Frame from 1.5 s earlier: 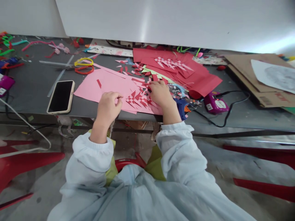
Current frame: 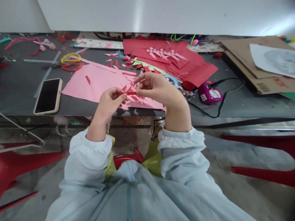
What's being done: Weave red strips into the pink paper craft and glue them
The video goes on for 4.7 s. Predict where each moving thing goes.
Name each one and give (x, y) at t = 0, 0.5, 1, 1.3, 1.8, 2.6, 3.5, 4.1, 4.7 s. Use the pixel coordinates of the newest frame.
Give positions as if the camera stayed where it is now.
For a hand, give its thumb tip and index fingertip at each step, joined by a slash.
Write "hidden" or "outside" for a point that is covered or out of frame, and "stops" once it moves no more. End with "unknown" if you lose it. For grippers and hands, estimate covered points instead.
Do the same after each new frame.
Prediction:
blue hot glue gun: (174, 100) (174, 100) (174, 100) (174, 100) (174, 100) (179, 96) (194, 90) (212, 84) (191, 81)
short red paper strip: (131, 93) (130, 96) (128, 92) (125, 91) (130, 90) (113, 87) hidden hidden hidden
pink and red woven paper piece: (123, 95) (123, 95) (123, 95) (123, 95) (123, 95) (123, 95) (122, 93) (125, 97) (111, 98)
left hand: (128, 95)/(125, 96) (134, 99)/(131, 102) (128, 92)/(127, 96) (129, 91)/(125, 94) (130, 94)/(130, 88) (110, 89)/(112, 89) (121, 95)/(117, 96) (118, 95)/(118, 98) (105, 96)/(103, 100)
right hand: (135, 94)/(135, 85) (132, 100)/(131, 90) (135, 90)/(131, 86) (159, 84)/(155, 79) (180, 85)/(177, 83) (166, 100)/(180, 98) (182, 95)/(185, 99) (187, 89)/(182, 88) (175, 88)/(173, 94)

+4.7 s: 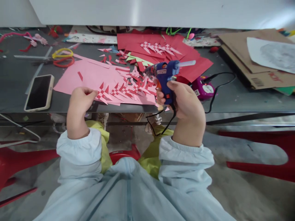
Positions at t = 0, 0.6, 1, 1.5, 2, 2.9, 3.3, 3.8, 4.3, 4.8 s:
blue hot glue gun: (165, 74) (114, 82) (101, 85) (97, 88) (107, 89) (112, 91) (108, 90) (109, 90) (112, 91) (112, 91)
short red paper strip: hidden hidden (87, 95) (98, 109) (100, 111) (100, 110) (101, 109) (101, 109) (100, 108) (99, 106)
left hand: (97, 93)/(95, 97) (95, 95)/(95, 100) (84, 99)/(87, 89) (92, 110)/(97, 109) (94, 112)/(99, 111) (94, 111)/(99, 111) (94, 111)/(99, 109) (94, 110)/(100, 109) (94, 109)/(100, 108) (94, 105)/(98, 103)
right hand: (164, 84)/(163, 89) (136, 96)/(141, 99) (125, 100)/(130, 102) (119, 105)/(126, 108) (125, 105)/(128, 111) (126, 107)/(133, 117) (124, 105)/(128, 112) (124, 105)/(128, 112) (124, 106)/(131, 116) (125, 106)/(130, 115)

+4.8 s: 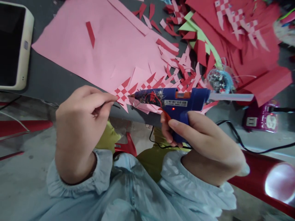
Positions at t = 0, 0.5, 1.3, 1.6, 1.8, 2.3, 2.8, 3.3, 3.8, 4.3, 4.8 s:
blue hot glue gun: (177, 105) (176, 105) (198, 75) (186, 71) (180, 68) (164, 72) (160, 74) (159, 75) (159, 74) (177, 70) (156, 80)
short red paper strip: (115, 105) (116, 93) (140, 112) (137, 98) (132, 95) (130, 96) (133, 96) (132, 96) (133, 96) (136, 97) (133, 97)
pink and red woven paper piece: (147, 85) (147, 85) (147, 85) (147, 85) (147, 85) (147, 85) (147, 85) (147, 85) (147, 85) (147, 85) (141, 89)
left hand: (107, 101)/(115, 99) (108, 93)/(111, 88) (136, 115)/(145, 123) (133, 114)/(129, 113) (124, 109)/(126, 110) (122, 112)/(127, 100) (123, 112)/(127, 99) (122, 109)/(127, 94) (122, 110)/(128, 97) stops
right hand: (163, 121)/(164, 133) (165, 122)/(165, 126) (148, 109)/(159, 94) (146, 99)/(155, 96) (141, 95)/(148, 94) (139, 96)/(146, 89) (140, 97)/(146, 90) (140, 96)/(145, 88) (141, 97)/(146, 87) (150, 94)/(157, 88) (142, 101)/(142, 94)

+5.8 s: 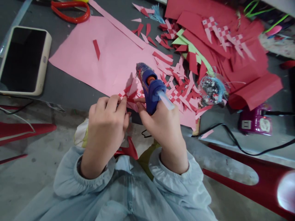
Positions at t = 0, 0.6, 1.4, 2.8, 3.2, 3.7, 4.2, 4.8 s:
blue hot glue gun: (150, 87) (150, 87) (179, 74) (201, 76) (226, 74) (227, 83) (227, 90) (204, 100)
short red paper strip: (132, 100) (133, 100) (133, 101) (146, 119) (139, 111) (127, 103) (124, 103) (128, 102)
pink and red woven paper piece: (123, 96) (123, 96) (127, 101) (137, 113) (128, 107) (116, 99) (113, 100) (117, 99)
pink and red woven paper piece: (140, 93) (139, 94) (140, 93) (147, 97) (143, 94) (145, 94) stops
left hand: (123, 113)/(128, 99) (126, 114)/(130, 105) (121, 101)/(122, 101) (138, 117)/(136, 109) (129, 107)/(126, 96) (112, 97)/(112, 96) (112, 101)/(111, 93) (112, 103)/(122, 100)
right hand: (141, 105)/(141, 97) (140, 105)/(139, 97) (147, 96)/(156, 85) (143, 110)/(157, 86) (161, 103)/(177, 83) (163, 117)/(180, 94) (172, 125)/(183, 103) (191, 121)/(178, 119)

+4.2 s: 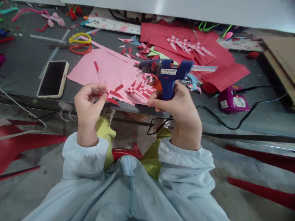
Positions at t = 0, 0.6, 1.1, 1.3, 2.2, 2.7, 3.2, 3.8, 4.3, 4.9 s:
blue hot glue gun: (168, 73) (157, 81) (148, 88) (142, 89) (145, 92) (145, 93) (149, 92) (150, 91) (170, 94) (195, 97)
short red paper strip: (115, 95) (120, 97) (121, 94) stops
pink and red woven paper piece: (108, 95) (113, 97) (114, 95) (114, 94) stops
left hand: (107, 95)/(105, 89) (109, 99)/(116, 96) (114, 105)/(120, 99) (116, 106)/(122, 98) (116, 107)/(120, 100) (116, 107)/(120, 100) (116, 108)/(121, 100) (116, 108)/(121, 100) (115, 108)/(120, 100) (116, 104)/(120, 99)
right hand: (145, 102)/(152, 88) (149, 92)/(153, 100) (147, 94)/(152, 110) (143, 94)/(145, 109) (144, 97)/(145, 109) (143, 98)/(147, 115) (147, 97)/(151, 114) (148, 98)/(150, 111) unknown

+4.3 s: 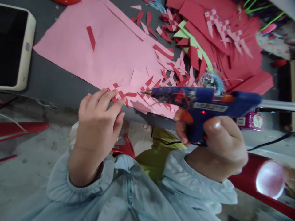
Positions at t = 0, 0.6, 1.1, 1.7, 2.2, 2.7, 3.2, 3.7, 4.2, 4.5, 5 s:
blue hot glue gun: (206, 110) (233, 118) (207, 110) hidden hidden (199, 121) stops
pink and red woven paper piece: (145, 88) (145, 88) (145, 88) (145, 88) (144, 90) (145, 92) (142, 98) (131, 96) stops
left hand: (118, 114)/(125, 101) (120, 110)/(125, 99) (120, 110)/(125, 98) (119, 110)/(124, 99) (120, 112)/(125, 100) (120, 112)/(125, 100) (120, 113)/(126, 102) (121, 117)/(130, 104) (127, 118)/(132, 102) stops

